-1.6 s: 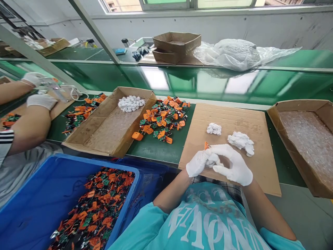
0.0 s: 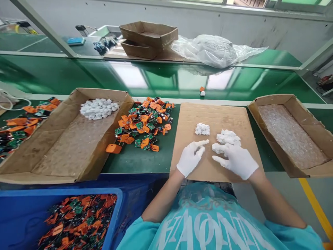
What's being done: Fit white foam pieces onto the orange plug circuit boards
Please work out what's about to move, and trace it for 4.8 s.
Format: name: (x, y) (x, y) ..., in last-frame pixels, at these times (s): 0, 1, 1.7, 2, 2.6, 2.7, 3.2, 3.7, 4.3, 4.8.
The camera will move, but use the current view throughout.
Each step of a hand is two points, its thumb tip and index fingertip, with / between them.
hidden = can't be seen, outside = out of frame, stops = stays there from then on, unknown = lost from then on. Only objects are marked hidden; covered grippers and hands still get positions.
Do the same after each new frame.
left hand: (203, 148)/(208, 141) (217, 142)/(218, 132) (223, 142)/(221, 139) (219, 140)/(219, 137) (220, 141)/(221, 137) (219, 141)/(221, 136) (216, 138)/(218, 137) (216, 140)/(215, 139) (216, 142)/(218, 136) (211, 138)/(214, 140)
right hand: (215, 154)/(217, 150) (237, 147)/(238, 139) (228, 145)/(228, 142) (229, 144)/(228, 143) (229, 144)/(228, 142) (229, 144)/(228, 142) (229, 146)/(228, 142) (229, 144)/(228, 141) (231, 145)/(229, 142) (232, 145)/(230, 141)

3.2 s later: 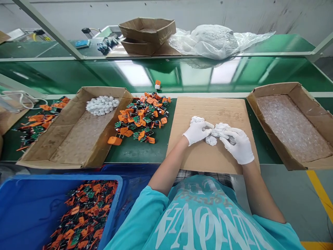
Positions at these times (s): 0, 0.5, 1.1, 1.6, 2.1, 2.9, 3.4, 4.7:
left hand: (210, 131)/(213, 129) (211, 133)/(210, 131) (210, 135)/(213, 129) (205, 130)/(208, 133) (207, 130)/(204, 128) (196, 146)/(201, 127) (141, 141)/(147, 127) (162, 144)/(162, 136)
right hand: (223, 138)/(222, 134) (223, 136)/(222, 133) (225, 137)/(223, 134) (225, 137)/(224, 133) (226, 137)/(225, 131) (206, 140)/(203, 138) (207, 136)/(209, 127) (207, 139)/(205, 140)

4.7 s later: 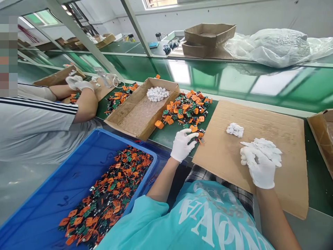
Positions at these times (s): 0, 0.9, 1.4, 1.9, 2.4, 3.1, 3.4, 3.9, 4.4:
orange plug circuit board: (194, 129) (210, 148) (224, 146) (223, 151) (230, 161) (228, 157) (230, 154) (229, 156) (222, 162)
left hand: (195, 142)/(197, 135) (205, 146)/(207, 143) (227, 151)/(227, 139) (224, 142)/(229, 144) (229, 153)/(233, 146) (228, 153)/(228, 143) (231, 157)/(228, 144) (236, 155)/(237, 147) (231, 154)/(228, 162)

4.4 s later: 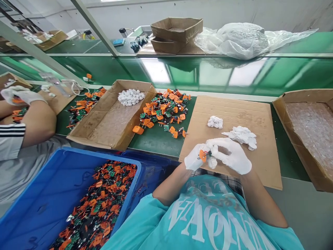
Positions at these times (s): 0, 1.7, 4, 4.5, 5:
orange plug circuit board: (204, 155) (210, 140) (209, 145) (202, 141) (204, 143)
left hand: (211, 146)/(211, 154) (210, 143)/(209, 160) (211, 148)/(210, 160) (207, 139)/(204, 158) (219, 149)/(205, 157)

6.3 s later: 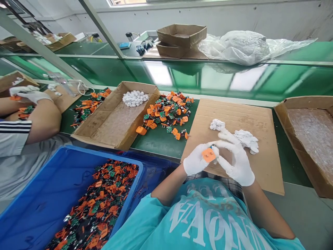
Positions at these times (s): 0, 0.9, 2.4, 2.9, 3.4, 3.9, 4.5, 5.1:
orange plug circuit board: (210, 154) (214, 142) (202, 135) (200, 131) (213, 108) (224, 89) stops
small white foam lump: hidden (213, 162) (217, 153) (210, 156) (230, 146) (230, 146) (229, 147) (220, 148)
left hand: (219, 154)/(217, 154) (213, 143)/(215, 165) (218, 143)/(219, 153) (213, 137)/(213, 154) (208, 133)/(218, 140) (223, 145)/(225, 138) (227, 150)/(228, 143) (227, 153)/(224, 141)
right hand: (216, 154)/(213, 145) (215, 146)/(215, 151) (223, 143)/(217, 138) (213, 147)/(210, 138) unknown

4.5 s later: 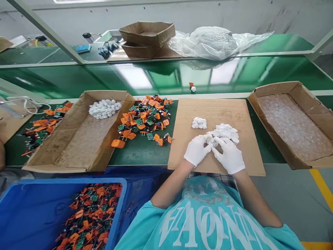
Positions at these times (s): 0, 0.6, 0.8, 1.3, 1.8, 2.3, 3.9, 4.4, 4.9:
orange plug circuit board: (168, 139) (168, 139) (168, 139) (168, 139) (168, 139) (168, 139) hidden (166, 138) (184, 138)
small white foam lump: (212, 142) (204, 145) hidden hidden hidden hidden (205, 142) stops
left hand: (212, 145)/(211, 138) (210, 149)/(207, 137) (211, 146)/(209, 138) (227, 139)/(235, 131) (226, 138)/(233, 128) (238, 149)/(234, 146) (184, 138)/(187, 130) (160, 143)/(161, 135) (180, 139)/(178, 132)
right hand: (214, 147)/(214, 138) (206, 151)/(204, 143) (230, 148)/(228, 141) (233, 141)/(231, 136) (250, 141)/(249, 136) (241, 144)/(238, 141) (241, 141)/(239, 144) (236, 144)/(234, 141) (237, 147)/(240, 139)

